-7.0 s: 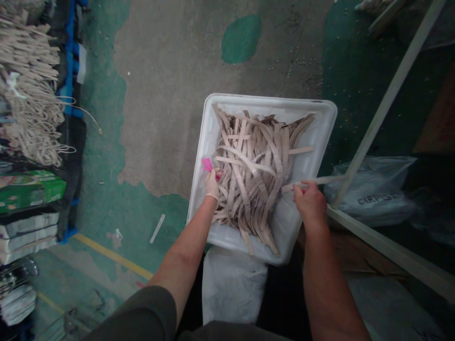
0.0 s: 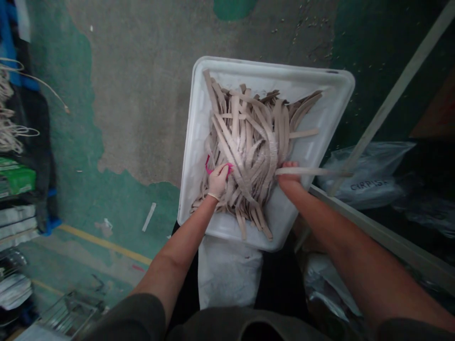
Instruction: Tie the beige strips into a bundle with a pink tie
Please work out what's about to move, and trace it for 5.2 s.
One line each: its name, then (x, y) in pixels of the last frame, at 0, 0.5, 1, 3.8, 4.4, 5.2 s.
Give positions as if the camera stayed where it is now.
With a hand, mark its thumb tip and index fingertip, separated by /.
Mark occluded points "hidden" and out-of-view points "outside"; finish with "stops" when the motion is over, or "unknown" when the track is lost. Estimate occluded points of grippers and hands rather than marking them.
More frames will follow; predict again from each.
pink plastic tie: (227, 168) (206, 170) (212, 169) (235, 168) stops
left hand: (227, 166)/(230, 165) (204, 167)/(208, 167) (210, 168)/(213, 167) (221, 182)/(222, 182) (205, 190)/(208, 184) (236, 176)/(240, 167)

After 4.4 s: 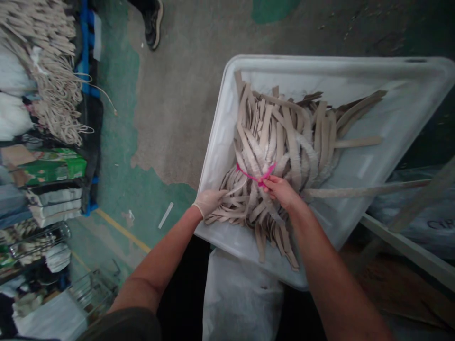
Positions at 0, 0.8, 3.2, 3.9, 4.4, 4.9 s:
pink plastic tie: (262, 179) (264, 177) (276, 184) (278, 188) (277, 191) (274, 183)
left hand: (222, 197)/(227, 191) (259, 186)/(265, 177) (271, 183)/(277, 189) (282, 190)/(287, 187) (281, 190)/(284, 187) (277, 182)/(283, 181)

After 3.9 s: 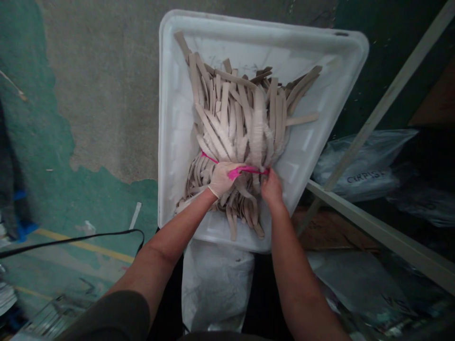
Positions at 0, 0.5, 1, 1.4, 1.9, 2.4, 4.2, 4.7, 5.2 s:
pink plastic tie: (242, 170) (240, 173) (236, 166) (234, 163) (237, 167) (239, 173) (231, 178) (235, 169) (232, 177)
left hand: (243, 172)/(248, 168) (242, 172)/(245, 168) (238, 165)/(244, 163) (236, 164)/(243, 162) (239, 169)/(245, 167) (238, 172)/(242, 169) unknown
right hand: (265, 179)/(267, 167) (253, 191)/(255, 195) (243, 200)/(244, 204) (250, 179)/(257, 170) (247, 170)/(247, 172) (246, 176)/(239, 175) (245, 170)/(248, 182) (253, 165)/(256, 172) (254, 173)/(256, 184)

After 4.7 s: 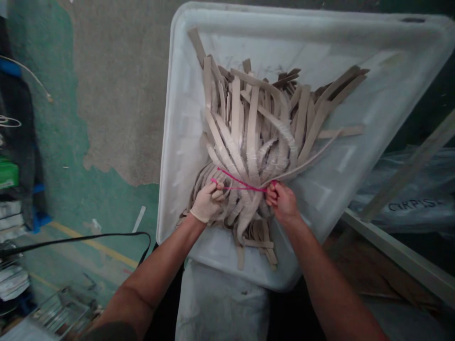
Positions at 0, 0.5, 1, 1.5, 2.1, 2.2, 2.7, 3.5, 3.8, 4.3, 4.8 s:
pink plastic tie: (246, 187) (243, 200) (243, 187) (245, 185) (276, 191) (273, 190) (268, 189) (256, 184) (256, 187) (249, 195) (252, 198)
bundle of beige strips: (250, 156) (248, 166) (250, 158) (254, 158) (252, 161) (251, 159) (251, 161) (250, 160) stops
left hand: (217, 183)/(215, 186) (207, 194)/(202, 200) (211, 179)/(208, 181) (318, 189)/(319, 196) (259, 198)/(269, 194) (260, 200)/(269, 200) (256, 190)/(261, 190) (260, 191)/(260, 194) (258, 196)/(262, 194) (255, 198)/(261, 200) (256, 187)/(255, 183)
right hand: (268, 184)/(271, 192) (271, 198)/(273, 211) (272, 186)/(275, 193) (269, 189)/(267, 199) (270, 194)/(266, 196) (269, 195)/(264, 196) (277, 192)/(275, 195) (266, 197)/(265, 198) (257, 202)/(256, 206) (257, 191)/(253, 191) (256, 190)/(256, 191)

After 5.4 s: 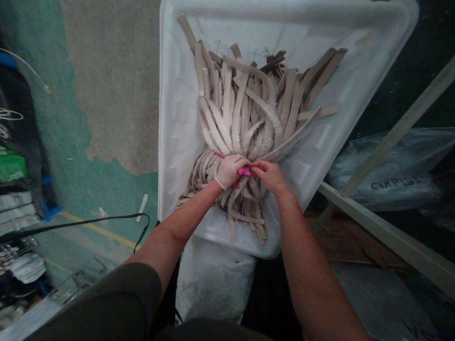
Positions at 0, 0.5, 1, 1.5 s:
left hand: (249, 167)/(249, 165) (249, 171)/(252, 167) (246, 170)/(249, 165) (216, 165)/(221, 162)
right hand: (252, 169)/(248, 168) (257, 169)/(255, 168) (259, 170)/(257, 169) (256, 178)/(257, 170)

